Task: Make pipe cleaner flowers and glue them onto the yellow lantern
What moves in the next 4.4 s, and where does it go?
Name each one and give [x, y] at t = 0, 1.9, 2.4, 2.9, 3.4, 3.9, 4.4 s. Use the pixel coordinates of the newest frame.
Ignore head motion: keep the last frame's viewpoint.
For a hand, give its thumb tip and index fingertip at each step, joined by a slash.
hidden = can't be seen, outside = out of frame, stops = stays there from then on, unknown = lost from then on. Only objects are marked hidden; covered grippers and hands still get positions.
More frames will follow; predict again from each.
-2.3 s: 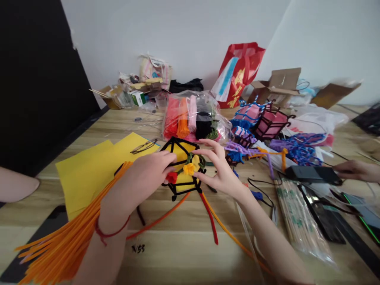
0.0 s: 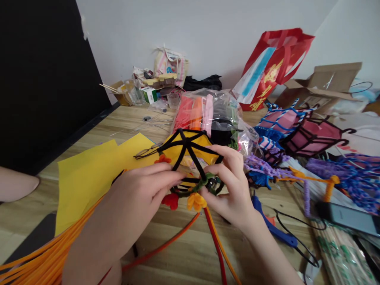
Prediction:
yellow lantern with black frame: [189, 157] hidden [154, 197] [180, 204] [202, 208] [190, 201] [169, 193]
pipe cleaner flower sprig: [191, 198] hidden [110, 221] [142, 224] [161, 247] [158, 226] [186, 219]
blue hot glue gun: [272, 225] [258, 214] [282, 210] [305, 278] outside [267, 268] [260, 254]
right hand: [204, 182]/[204, 178] [266, 229]/[256, 203] [277, 221]/[280, 202] outside/[292, 258] outside outside/[281, 261] [262, 260]/[270, 248]

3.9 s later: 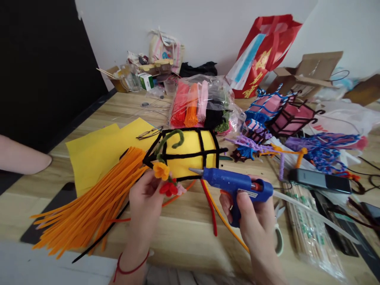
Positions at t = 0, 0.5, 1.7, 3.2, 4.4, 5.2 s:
yellow lantern with black frame: [187, 154] [171, 156] stops
pipe cleaner flower sprig: [164, 173] [184, 175] [180, 174] [175, 173] [180, 171] [176, 174]
blue hot glue gun: [236, 186] [235, 188] [226, 195] [224, 191] stops
left hand: [173, 177]/[168, 176] [170, 173]/[175, 169] [160, 175]/[158, 176] [168, 174]/[166, 175] [175, 176]/[168, 179] [182, 176]/[176, 174]
right hand: [240, 188]/[245, 181] [235, 188]/[243, 183] [227, 197]/[235, 189] [176, 173]/[173, 172] [190, 170]/[191, 166] [182, 174]/[183, 176]

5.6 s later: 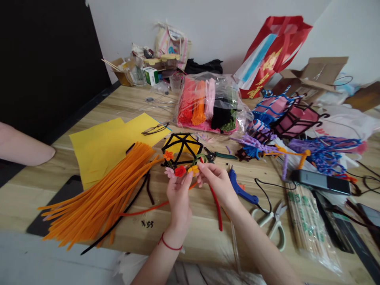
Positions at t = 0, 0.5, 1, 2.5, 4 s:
yellow lantern with black frame: [182, 150] [182, 150] [182, 150] [182, 150] [218, 151]
pipe cleaner flower sprig: [189, 169] [189, 169] [198, 163] [193, 171] [194, 155]
blue hot glue gun: [236, 186] [236, 186] [236, 186] [236, 187] [248, 189]
left hand: [192, 172]/[187, 170] [192, 172]/[190, 170] [196, 171]/[198, 165] [167, 166]/[175, 160] [204, 169]/[195, 167]
right hand: [197, 165]/[194, 172] [198, 171]/[196, 175] [203, 172]/[198, 176] [243, 196]/[235, 177] [234, 197]/[234, 187]

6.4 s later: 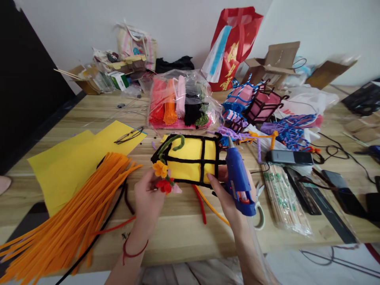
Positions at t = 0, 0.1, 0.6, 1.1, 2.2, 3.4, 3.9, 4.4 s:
yellow lantern with black frame: [190, 160] [191, 160] [190, 163] [191, 163] [185, 160] hidden hidden [173, 113]
pipe cleaner flower sprig: [163, 171] [163, 170] [163, 173] [172, 165] [178, 164] hidden hidden [160, 126]
blue hot glue gun: [239, 179] [240, 179] [240, 177] [227, 170] [233, 181] [224, 204] [214, 138] [213, 128]
left hand: [174, 179]/[165, 178] [172, 176]/[163, 182] [172, 177]/[167, 180] [176, 170]/[172, 172] [175, 171]/[176, 171] unknown
right hand: [208, 174]/[218, 172] [209, 173]/[219, 172] [212, 171]/[222, 173] [212, 168]/[223, 170] [223, 182]/[214, 184] [209, 209]/[215, 201] [205, 140]/[207, 132] [198, 132]/[195, 113]

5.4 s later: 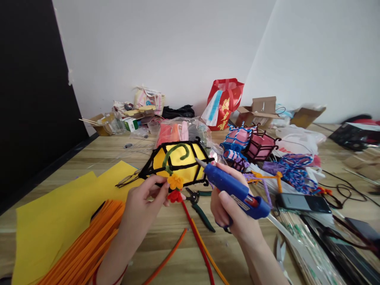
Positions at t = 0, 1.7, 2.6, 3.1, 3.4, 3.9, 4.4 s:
yellow lantern with black frame: [177, 163] [95, 142] [134, 149] [157, 157] [165, 156] [170, 159] [174, 161]
pipe cleaner flower sprig: [175, 180] [63, 163] [111, 166] [140, 173] [148, 179] [160, 186] [166, 188]
blue hot glue gun: [235, 192] hidden [228, 193] [226, 196] [229, 207] [224, 208] [226, 211]
left hand: [170, 187]/[167, 188] [86, 180]/[83, 171] [119, 175]/[118, 174] [142, 182]/[140, 181] [146, 187]/[147, 183] [151, 189]/[153, 187] [155, 190]/[158, 188]

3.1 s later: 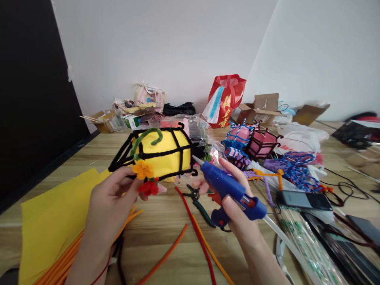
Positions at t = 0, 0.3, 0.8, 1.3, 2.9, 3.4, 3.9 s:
yellow lantern with black frame: [160, 154] [169, 153] [174, 156] [178, 158] hidden [175, 161] [173, 158]
pipe cleaner flower sprig: [144, 169] [152, 176] [164, 183] [170, 185] hidden [148, 172] [150, 171]
blue hot glue gun: [232, 192] [235, 203] [229, 204] [232, 207] [249, 195] [236, 195] hidden
left hand: [147, 179]/[144, 178] [151, 183]/[151, 180] [155, 186]/[158, 184] [160, 186]/[162, 185] unknown
right hand: [226, 197]/[217, 168] [227, 215]/[215, 181] [216, 216]/[209, 184] [218, 225]/[217, 185] [258, 196]/[227, 169] [234, 199]/[213, 172] unknown

